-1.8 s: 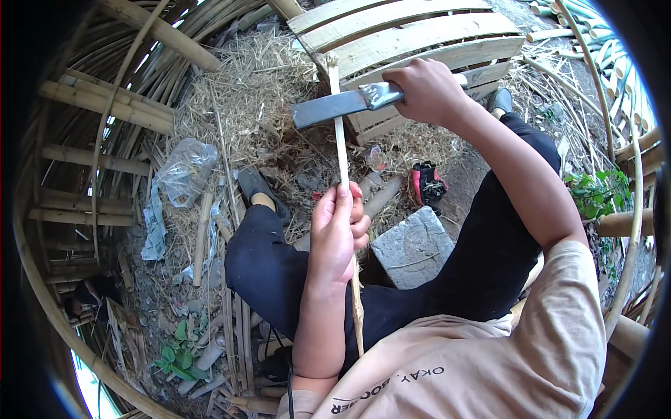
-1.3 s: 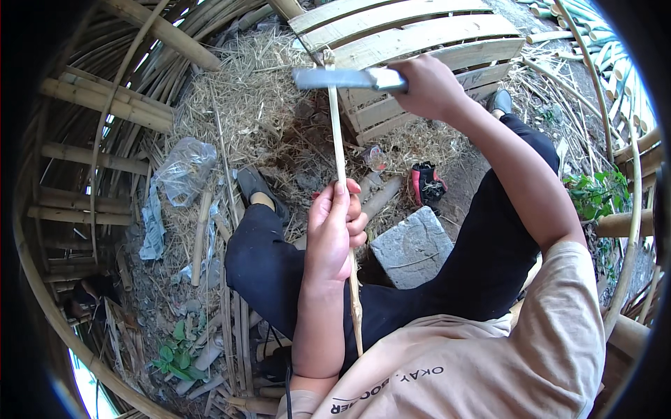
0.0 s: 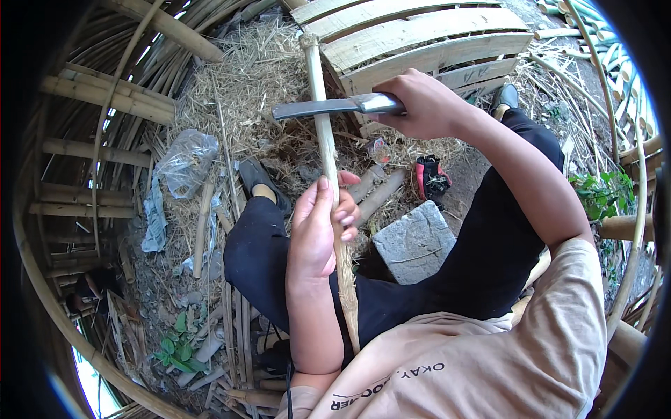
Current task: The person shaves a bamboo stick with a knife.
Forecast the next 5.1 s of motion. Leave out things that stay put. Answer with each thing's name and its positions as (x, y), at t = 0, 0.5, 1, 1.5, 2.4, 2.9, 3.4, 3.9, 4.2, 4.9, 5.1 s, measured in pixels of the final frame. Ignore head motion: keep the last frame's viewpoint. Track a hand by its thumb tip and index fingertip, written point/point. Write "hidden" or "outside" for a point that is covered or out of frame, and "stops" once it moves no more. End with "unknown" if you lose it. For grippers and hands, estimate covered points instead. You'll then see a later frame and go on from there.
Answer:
pale bamboo stick: (331, 176) (337, 174) (345, 180) (336, 177) (333, 178) (343, 179) (336, 178) (360, 180) (336, 177) (351, 176) (339, 175)
large knife with metal handle: (367, 103) (374, 119) (386, 70) (370, 128) (368, 121) (392, 58) (370, 117) (406, 48) (385, 103) (394, 72) (375, 117)
left hand: (326, 177)/(348, 179) (333, 172)/(352, 183) (345, 180)/(360, 192) (334, 174)/(350, 184) (335, 177)/(349, 184) (343, 177)/(355, 183) (338, 174)/(352, 178) (359, 182)/(371, 187) (340, 175)/(354, 178) (354, 176)/(366, 182) (342, 175)/(356, 179)
right hand: (380, 118)/(383, 106) (400, 125)/(400, 116) (413, 80)/(408, 74) (397, 127)/(396, 121) (394, 122)/(392, 116) (415, 67)/(408, 52) (395, 115)/(396, 109) (427, 54)/(422, 43) (405, 103)/(404, 98) (409, 83)/(407, 76) (400, 117)/(397, 108)

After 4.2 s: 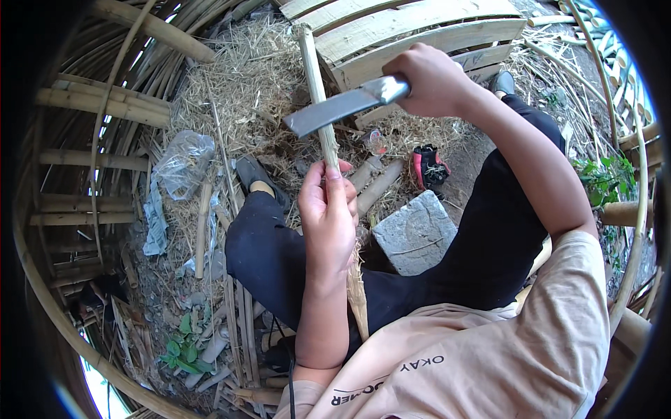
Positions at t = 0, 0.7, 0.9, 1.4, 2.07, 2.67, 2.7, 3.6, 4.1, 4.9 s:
pale bamboo stick: (332, 168) (347, 165) (335, 165) (351, 173) (333, 171) (334, 165) (335, 165) (324, 162) (322, 159) (303, 175)
large knife with metal handle: (380, 91) (388, 60) (370, 106) (384, 51) (361, 104) (366, 120) (367, 120) (381, 57) (429, 50) (460, 24)
left hand: (336, 166)/(350, 168) (350, 166)/(362, 171) (338, 165)/(352, 169) (354, 172)/(365, 179) (339, 168)/(349, 170) (337, 163)/(350, 165) (338, 163)/(351, 166) (324, 161)/(339, 162) (322, 160)/(339, 160) (306, 166)/(328, 165)
right hand: (400, 91)/(399, 86) (404, 71)/(402, 64) (396, 105)/(393, 96) (407, 62)/(401, 55) (393, 101)/(390, 95) (396, 120)/(392, 114) (396, 119)/(392, 112) (370, 97)/(393, 88) (409, 26)/(413, 35) (478, 1)/outside

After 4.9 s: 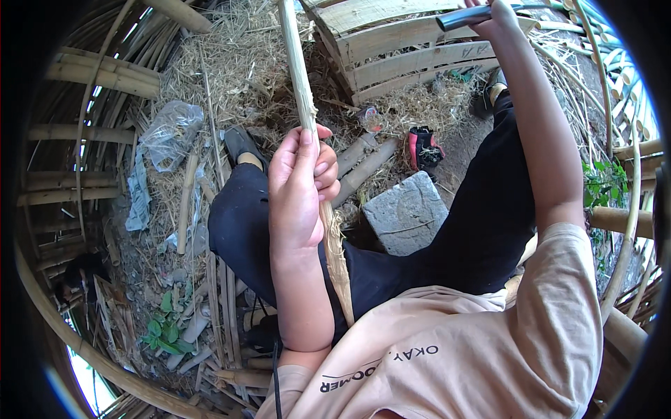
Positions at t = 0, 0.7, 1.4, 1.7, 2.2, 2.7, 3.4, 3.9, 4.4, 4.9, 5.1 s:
pale bamboo stick: (311, 134) (324, 134) (348, 132) (351, 137) (373, 133) (361, 137) (439, 196) (375, 166) (322, 127) (314, 136) (316, 132)
large knife with metal handle: (480, 15) (527, 51) (521, 9) (526, 13) (511, 26) (511, 38) (506, 51) (509, 51) (428, 23) (398, 49) (370, 115)
left hand: (316, 124)/(338, 126) (321, 126)/(344, 118) (364, 171)/(363, 129) (367, 182)/(367, 167) (372, 147)/(394, 140) (373, 180)/(380, 161) (400, 271)/(401, 262) (374, 225)/(374, 222) (326, 198)/(341, 186) (296, 167)/(340, 173) (324, 138)/(342, 153)
right hand: outside (510, 10)/(499, 4) outside outside outside outside outside outside (418, 53)/(431, 48) (404, 83)/(415, 71) (385, 135)/(387, 117)

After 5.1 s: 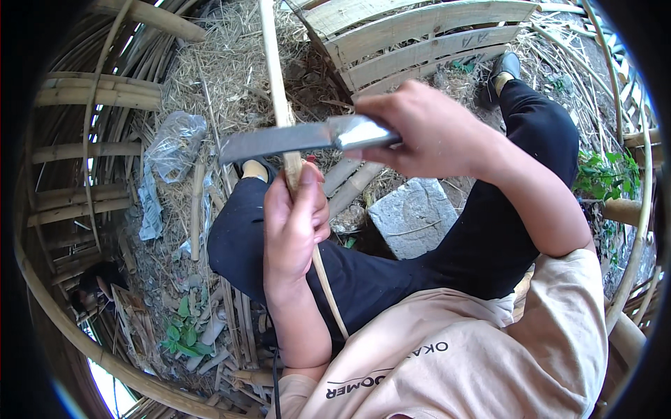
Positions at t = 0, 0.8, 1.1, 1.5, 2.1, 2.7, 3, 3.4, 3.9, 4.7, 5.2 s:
pale bamboo stick: (292, 159) (310, 149) (322, 145) (343, 170) (319, 168) (328, 175) (324, 172) (326, 177) (319, 171) (319, 172) (312, 172)
large knife with metal handle: (346, 133) (362, 153) (362, 147) (387, 63) (356, 145) (356, 147) (355, 132) (373, 45) (349, 131) (364, 101) (342, 121)
left hand: (300, 165)/(322, 176) (327, 174)/(333, 181) (336, 178)/(335, 170) (350, 195)/(344, 196) (332, 177)/(336, 187) (340, 184)/(335, 172) (336, 185)/(333, 184) (334, 191)/(332, 196) (334, 183)/(333, 188) (337, 188)/(338, 195) (328, 192)/(327, 198)
right hand: (362, 153)/(366, 131) (380, 163)/(396, 146) (389, 149)/(397, 141) (412, 74)/(413, 73) (385, 148)/(390, 140) (388, 143)/(389, 138) (385, 128)/(385, 123) (399, 66)/(399, 62) (380, 127)/(381, 120) (398, 99)/(393, 93) (377, 103)/(375, 97)

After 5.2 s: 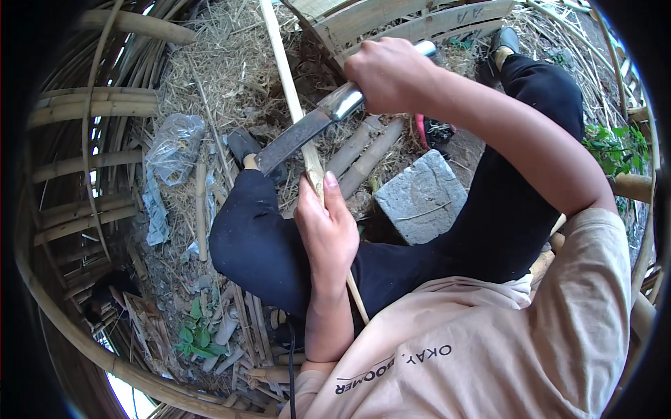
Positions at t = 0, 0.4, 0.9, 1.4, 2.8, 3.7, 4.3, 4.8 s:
pale bamboo stick: (311, 157) (317, 160) (345, 140) (347, 140) (350, 139) (350, 141) (349, 143) (346, 143)
large knife with metal handle: (340, 103) (356, 92) (362, 113) (364, 111) (376, 80) (374, 81) (386, 21) (372, 67)
left hand: (329, 177)/(329, 184) (339, 171)/(332, 173) (356, 153)/(352, 160) (361, 154)/(345, 153) (362, 152)/(355, 156) (362, 159)/(352, 159) (360, 160)/(349, 157) (358, 161)/(346, 156)
right hand: (375, 81)/(372, 75) (392, 84)/(388, 80) (396, 107)/(395, 96) (395, 110)/(395, 103) (406, 83)/(404, 74) (399, 81)/(401, 76) (414, 35)/(415, 33) (396, 72)/(398, 66)

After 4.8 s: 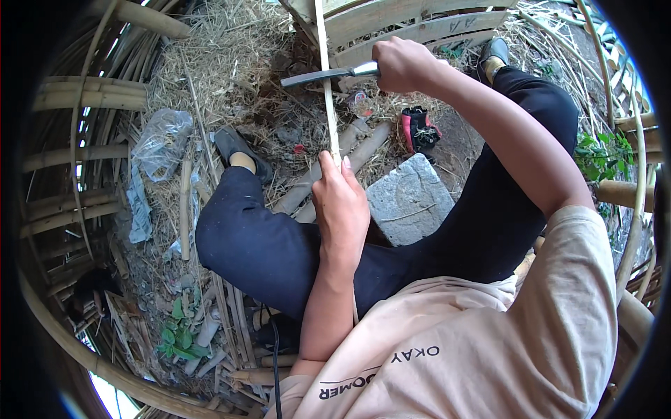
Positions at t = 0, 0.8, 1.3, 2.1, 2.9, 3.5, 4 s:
pale bamboo stick: (334, 142) (334, 141) (332, 139) (331, 143) (330, 141) (347, 136) (348, 134)
large knife with metal handle: (363, 70) (356, 78) (359, 53) (354, 57) (356, 56) (364, 68) (370, 64)
left hand: (346, 160)/(334, 155) (347, 159)/(341, 166) (342, 153)/(336, 160) (343, 162)/(340, 172) (334, 161)/(339, 165) (354, 151)/(361, 161) (352, 151)/(360, 162)
right hand: (387, 75)/(388, 69) (367, 95)/(381, 86) (382, 59)/(382, 56) (376, 64)/(377, 57) (360, 69)/(370, 61) (379, 77)/(389, 71) (395, 62)/(394, 60)

